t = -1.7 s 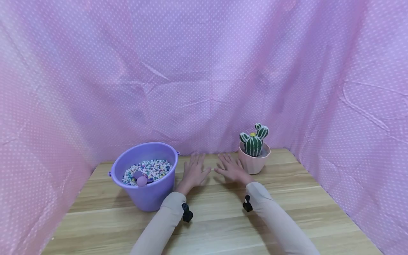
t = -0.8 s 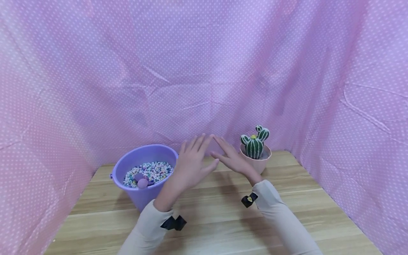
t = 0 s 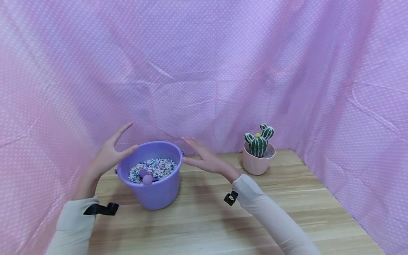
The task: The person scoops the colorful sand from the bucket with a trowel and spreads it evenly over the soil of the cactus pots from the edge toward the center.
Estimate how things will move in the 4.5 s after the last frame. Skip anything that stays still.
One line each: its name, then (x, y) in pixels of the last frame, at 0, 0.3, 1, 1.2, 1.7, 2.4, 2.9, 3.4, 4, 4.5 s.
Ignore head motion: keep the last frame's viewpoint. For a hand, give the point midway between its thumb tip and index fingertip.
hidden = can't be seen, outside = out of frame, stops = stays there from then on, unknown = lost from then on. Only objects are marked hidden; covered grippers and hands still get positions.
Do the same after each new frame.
purple plastic bucket: (152, 176) (152, 176) (152, 176) (152, 176) (152, 176) (181, 168) (197, 162) stops
left hand: (131, 134) (121, 149) (116, 168) (117, 168) (118, 167) (152, 157) (170, 151) (171, 148) (171, 147) (175, 141)
right hand: (180, 149) (174, 150) (177, 156) (176, 157) (176, 159) (204, 154) (219, 148) (219, 146) stops

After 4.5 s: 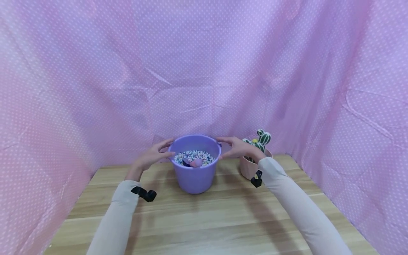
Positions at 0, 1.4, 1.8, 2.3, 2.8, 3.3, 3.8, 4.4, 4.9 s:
purple trowel with pink handle: (194, 163) (205, 131) (200, 139) (208, 131) (208, 140) (210, 143) (210, 145) (210, 146) (211, 149)
right hand: (215, 149) (206, 118) (198, 132) (205, 121) (206, 131) (211, 134) (213, 137) (213, 140) (213, 145)

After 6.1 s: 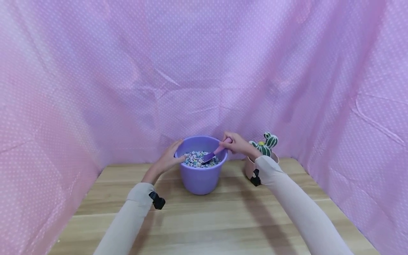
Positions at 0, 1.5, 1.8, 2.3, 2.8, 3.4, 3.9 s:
right hand: (221, 145) (222, 146) (222, 145) (222, 145) (223, 145) (225, 143) (232, 142)

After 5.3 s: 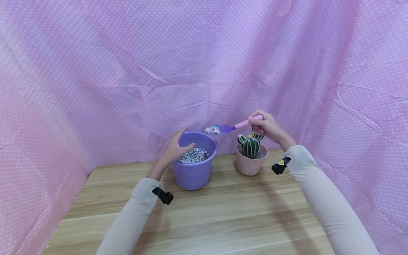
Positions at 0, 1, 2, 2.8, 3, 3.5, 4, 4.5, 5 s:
purple trowel with pink handle: (235, 127) (275, 138) (277, 149) stops
left hand: (189, 136) (240, 145) (241, 149) stops
right hand: (250, 121) (292, 132) (292, 144) stops

